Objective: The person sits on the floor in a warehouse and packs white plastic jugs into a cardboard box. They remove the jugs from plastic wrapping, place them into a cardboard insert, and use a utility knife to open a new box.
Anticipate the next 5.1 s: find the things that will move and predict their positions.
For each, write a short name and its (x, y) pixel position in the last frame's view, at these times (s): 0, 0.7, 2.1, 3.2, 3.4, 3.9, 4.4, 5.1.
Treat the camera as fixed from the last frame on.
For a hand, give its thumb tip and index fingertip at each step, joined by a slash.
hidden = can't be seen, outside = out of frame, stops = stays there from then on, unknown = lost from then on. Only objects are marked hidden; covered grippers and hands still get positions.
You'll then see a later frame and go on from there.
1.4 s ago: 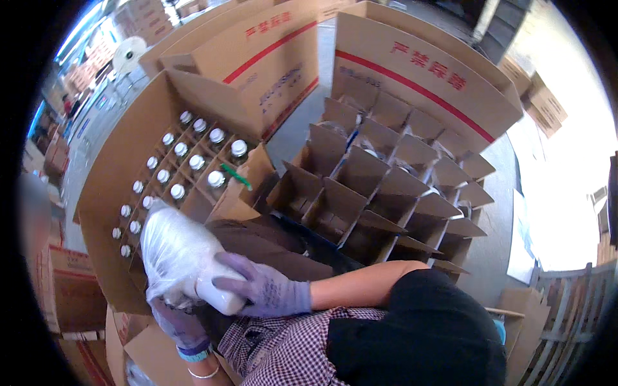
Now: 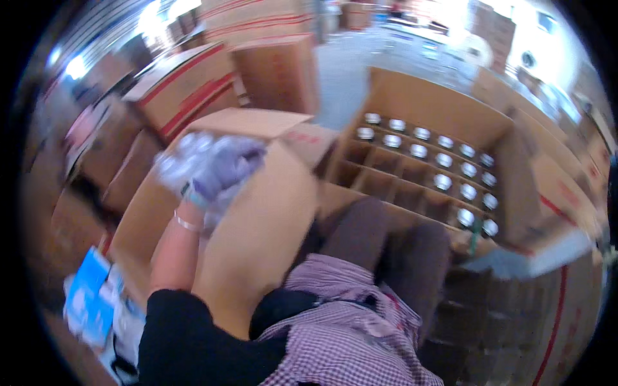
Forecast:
white plastic jug with handle: hidden (173, 199) (343, 200) (404, 235) (446, 224) (481, 247) (486, 240) (412, 265)
white jug lid: hidden (164, 186) (456, 214) stops
round white jug base: hidden hidden (291, 171) (366, 204) (419, 181) (408, 196) (401, 191) (401, 191)
silvered glass flask liner with white cap: (441, 183) (441, 183) (441, 183) (441, 183) (441, 183) (441, 183) (438, 178) (360, 258)
left hand: (258, 161)/(256, 152) (180, 198)/(154, 174) (283, 186)/(301, 183) (357, 200)/(367, 209) (409, 180)/(413, 187) (414, 202)/(408, 185) (435, 180)/(433, 162) (357, 279)/(376, 221)
right hand: outside (407, 242)/(407, 216) (425, 204)/(433, 188) (437, 261)/(444, 245) (454, 274)/(474, 254) (483, 286)/(501, 277) (491, 280)/(509, 271) (465, 258)/(467, 237)

